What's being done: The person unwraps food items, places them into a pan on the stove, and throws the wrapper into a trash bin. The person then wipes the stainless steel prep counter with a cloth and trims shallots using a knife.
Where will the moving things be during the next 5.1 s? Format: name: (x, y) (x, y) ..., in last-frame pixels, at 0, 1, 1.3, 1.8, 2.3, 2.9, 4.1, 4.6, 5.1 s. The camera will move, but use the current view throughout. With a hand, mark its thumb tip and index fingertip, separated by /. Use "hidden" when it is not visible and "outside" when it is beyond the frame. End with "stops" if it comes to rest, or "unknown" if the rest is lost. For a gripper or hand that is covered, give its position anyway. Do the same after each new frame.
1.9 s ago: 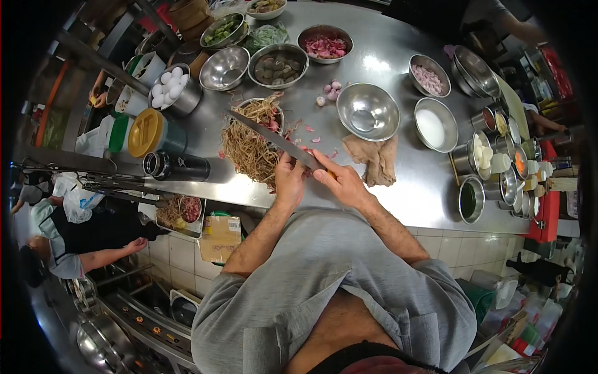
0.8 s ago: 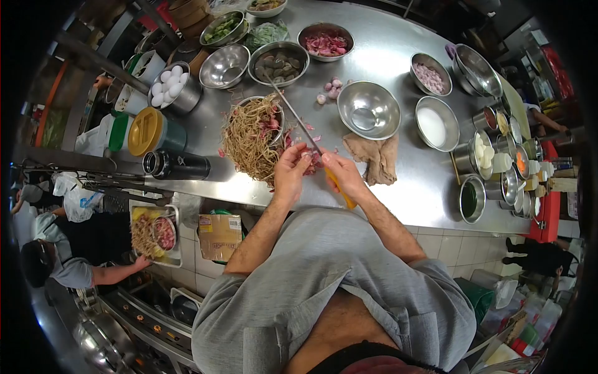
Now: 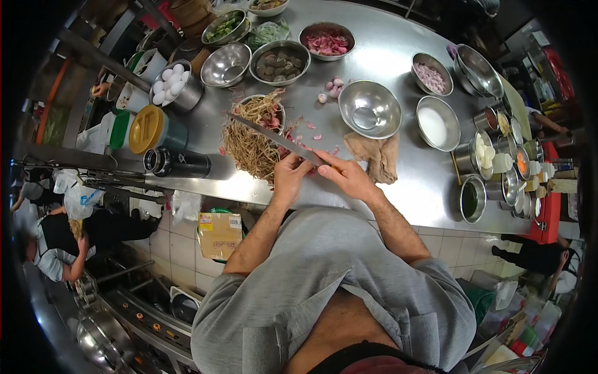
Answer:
long knife with yellow handle: (293, 149) (304, 150) (316, 143) (332, 131) (293, 148) (314, 145) (298, 146) (304, 149) (324, 139)
right hand: (322, 169)/(319, 148) (326, 164)/(318, 152) (332, 151)/(331, 171) (339, 144)/(331, 148) (321, 167)/(319, 148) (327, 154)/(317, 152) (322, 166)/(321, 150) (325, 160)/(317, 156) (333, 148)/(324, 149)

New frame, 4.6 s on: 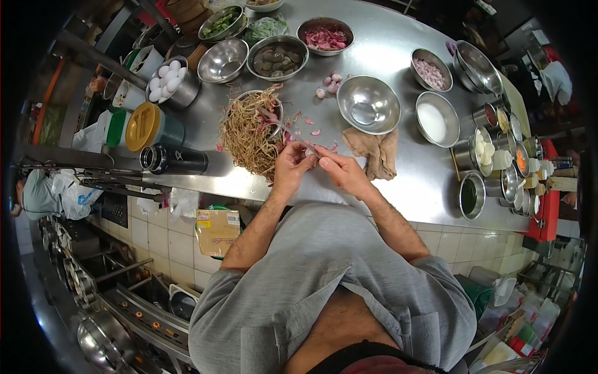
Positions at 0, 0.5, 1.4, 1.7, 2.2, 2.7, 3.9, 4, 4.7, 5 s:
long knife with yellow handle: (303, 145) (322, 135) (295, 143) (291, 143) (295, 142) (314, 141) (338, 160) (343, 165) (339, 155) (336, 152)
small shallot: (308, 152) (314, 152) (306, 145) (306, 146) (306, 150) (308, 151) (336, 130) (353, 125) (375, 116) (375, 116)
left hand: (314, 155)/(310, 142) (314, 152)/(314, 141) (307, 146)/(307, 138) (306, 148)/(306, 139) (307, 149)/(306, 144) (308, 148)/(309, 141) (345, 133)/(340, 119) (364, 132)/(360, 116) (269, 106)/(261, 109) (266, 108)/(259, 111)
right hand: (324, 156)/(315, 152) (332, 143)/(323, 144) (316, 165)/(319, 141) (317, 165)/(316, 141) (318, 162)/(316, 147) (327, 147)/(315, 152) (335, 169)/(335, 152) (336, 172)/(334, 154) (341, 176)/(339, 155) (340, 176)/(338, 155)

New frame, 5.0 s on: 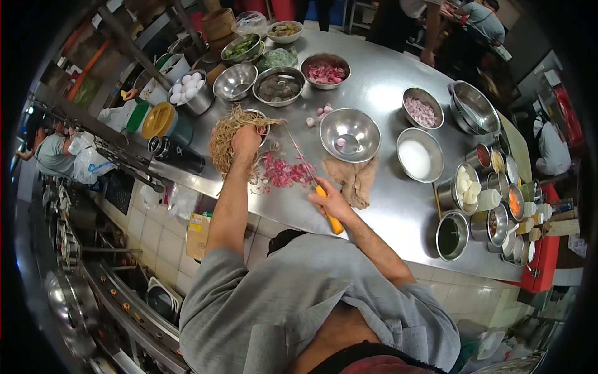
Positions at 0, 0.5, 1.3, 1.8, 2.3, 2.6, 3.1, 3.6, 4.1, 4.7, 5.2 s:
long knife with yellow handle: (310, 174) (298, 153) (266, 127) (281, 144) (305, 145) (304, 146) (287, 128) (272, 154) (266, 157) (267, 153) (273, 149)
small shallot: hidden (250, 138) (249, 126) (249, 118) (279, 160) (275, 156) (273, 159) (276, 168) (277, 164) (273, 166) (278, 168)
left hand: (259, 127)/(253, 129) (248, 127)/(249, 131) (262, 142)/(263, 140) (260, 127)/(258, 119) (283, 156)/(293, 156) (283, 164)/(290, 160) (271, 165)/(277, 150) (284, 169)/(288, 157) (280, 170)/(280, 157) (281, 169)/(280, 154) (281, 162)/(283, 159)
right hand: (309, 195)/(314, 177) (283, 183)/(299, 157) (248, 148)/(273, 131) (263, 170)/(289, 146) (277, 154)/(311, 143) (279, 156)/(306, 148) (272, 162)/(299, 140) (281, 181)/(293, 161) (278, 183)/(286, 166) (279, 178)/(287, 159) (286, 171)/(289, 159)

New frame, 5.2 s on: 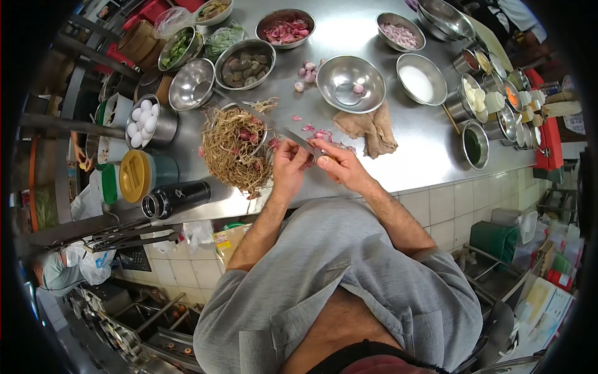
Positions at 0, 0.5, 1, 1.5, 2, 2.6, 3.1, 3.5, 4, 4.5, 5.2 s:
long knife with yellow handle: (292, 137) (320, 127) (285, 147) (306, 141) (305, 146) (304, 140) (285, 154) (291, 146) (317, 147) (287, 148) (303, 148)
right hand: (322, 154)/(312, 139) (332, 134)/(327, 147) (313, 167)/(312, 139) (323, 150)/(312, 143) (320, 155)/(316, 144) (322, 153)/(310, 147) (319, 171)/(317, 139) (320, 161)/(313, 141) (326, 152)/(321, 145) (317, 166)/(313, 143) (322, 164)/(318, 143)

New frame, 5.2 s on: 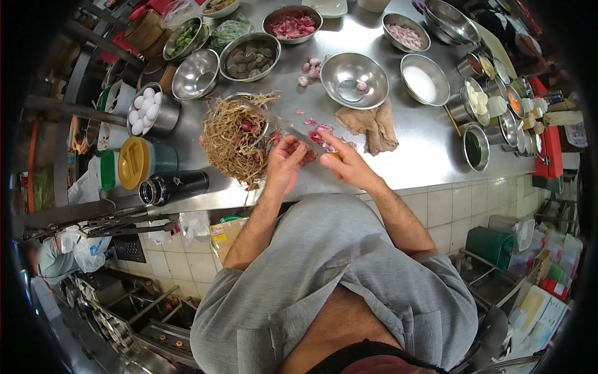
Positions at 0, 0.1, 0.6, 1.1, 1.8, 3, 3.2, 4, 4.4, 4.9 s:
long knife with yellow handle: (305, 139) (288, 141) (300, 136) (315, 130) (285, 143) (293, 137) (290, 137) (317, 121) (315, 134) (300, 132)
right hand: (322, 156)/(319, 136) (317, 161)/(315, 134) (318, 153)/(314, 135) (325, 139)/(321, 130) (316, 162)/(316, 133) (320, 154)/(314, 135) (318, 157)/(314, 134) (334, 131)/(327, 145) (326, 141)/(321, 133) (317, 146)/(312, 130)

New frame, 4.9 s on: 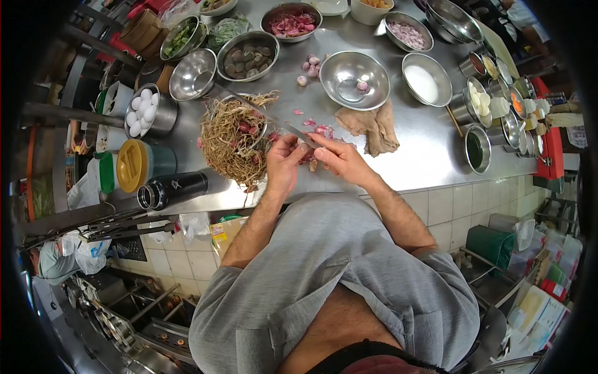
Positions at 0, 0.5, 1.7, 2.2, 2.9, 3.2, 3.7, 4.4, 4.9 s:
long knife with yellow handle: (299, 135) (322, 117) (290, 135) (293, 135) (316, 120) (312, 135) (300, 137) (316, 116) (291, 134)
right hand: (316, 150)/(311, 133) (333, 131)/(324, 126) (316, 158)/(313, 132) (322, 156)/(316, 132) (331, 137)/(320, 130) (324, 148)/(321, 129) (316, 152)/(311, 133) (332, 137)/(324, 123) (315, 155)/(317, 129)

